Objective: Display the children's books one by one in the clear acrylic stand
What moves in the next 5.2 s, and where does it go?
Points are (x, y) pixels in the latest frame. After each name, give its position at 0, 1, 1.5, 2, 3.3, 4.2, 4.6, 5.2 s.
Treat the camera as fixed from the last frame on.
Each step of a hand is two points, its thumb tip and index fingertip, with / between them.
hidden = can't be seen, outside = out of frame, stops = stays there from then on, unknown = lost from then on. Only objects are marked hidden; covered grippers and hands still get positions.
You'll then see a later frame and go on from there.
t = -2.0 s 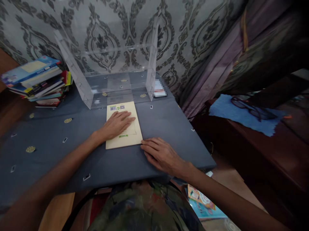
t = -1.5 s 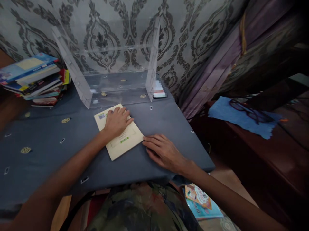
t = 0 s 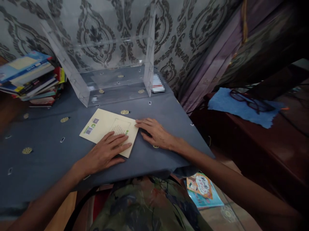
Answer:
cream and green paperback book: (110, 132) (104, 115) (119, 130) (120, 131) (119, 130) (112, 132) stops
left hand: (122, 157)/(131, 144) (87, 82)/(90, 100) (104, 114)/(103, 120) (103, 113)/(106, 112) (128, 114)/(123, 113) (134, 114)/(129, 115) stops
right hand: (142, 132)/(134, 127) (130, 107)/(134, 104) (126, 106)/(129, 102) (132, 108)/(129, 102) (134, 106)/(128, 104) (136, 101)/(131, 101) (137, 100)/(132, 101) (138, 99)/(132, 100)

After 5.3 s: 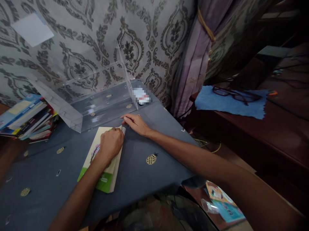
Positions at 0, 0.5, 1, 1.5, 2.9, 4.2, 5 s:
cream and green paperback book: (103, 157) (102, 157) (104, 155) (107, 142) (105, 140) (106, 142) (107, 143)
left hand: (120, 131)/(118, 135) (123, 133)/(118, 135) (103, 185)/(108, 160) (115, 165)/(115, 146) (116, 160)/(119, 153) (119, 163)/(120, 155) (115, 139)/(122, 134)
right hand: (123, 117)/(118, 119) (121, 124)/(123, 130) (121, 130)/(121, 132) (117, 122)/(115, 124) (123, 145)/(118, 147) (125, 158)/(128, 162) (125, 155)/(126, 161)

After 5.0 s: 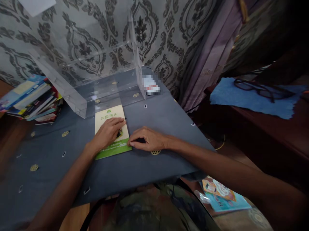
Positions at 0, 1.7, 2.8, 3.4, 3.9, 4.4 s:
left hand: (120, 127)/(127, 123) (89, 170)/(102, 158) (103, 137)/(106, 131) (100, 122)/(101, 116) (99, 123)/(101, 116) (95, 121)/(96, 115)
right hand: (130, 144)/(130, 150) (128, 147)/(129, 152) (118, 143)/(115, 128) (116, 122)/(117, 112) (117, 141)/(116, 126) (117, 147)/(114, 129)

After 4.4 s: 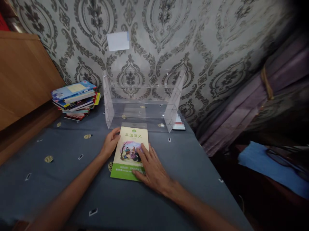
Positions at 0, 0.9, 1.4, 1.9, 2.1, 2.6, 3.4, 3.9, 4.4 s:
cream and green paperback book: (131, 151) (145, 142) (149, 134) (147, 135) (147, 134) (146, 133) (150, 133) (159, 119) (173, 82)
left hand: (122, 136)/(122, 129) (128, 118)/(133, 120) (137, 125)/(140, 125) (142, 130)/(137, 125) (142, 130)/(137, 126) (145, 133)/(137, 127) (141, 135)/(139, 134) (148, 121)/(145, 123) (154, 86)/(151, 89)
right hand: (134, 171)/(136, 149) (163, 134)/(158, 141) (169, 133)/(163, 139) (167, 134)/(163, 139) (167, 134)/(162, 138) (165, 134)/(161, 135) (165, 132)/(161, 133) (172, 122)/(168, 115) (191, 87)/(187, 82)

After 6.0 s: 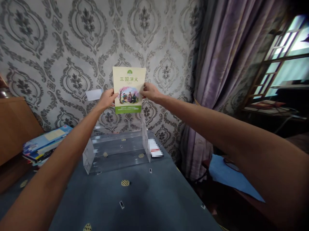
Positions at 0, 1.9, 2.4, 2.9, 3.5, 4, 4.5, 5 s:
cream and green paperback book: (129, 92) (128, 105) stops
left hand: (117, 95)/(119, 95) (119, 106)/(118, 113) unknown
right hand: (140, 94)/(140, 90) (141, 105)/(140, 107) (142, 101)/(140, 107) (142, 101)/(141, 107) (150, 132)/(147, 134) (135, 180)/(133, 185) stops

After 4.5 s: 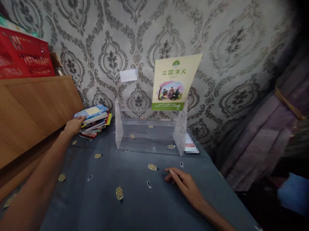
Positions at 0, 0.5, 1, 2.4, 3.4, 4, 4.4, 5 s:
blue book with yellow text panel: (91, 112) (86, 115) (89, 116) hidden (111, 180) (130, 184) (149, 193) (160, 191)

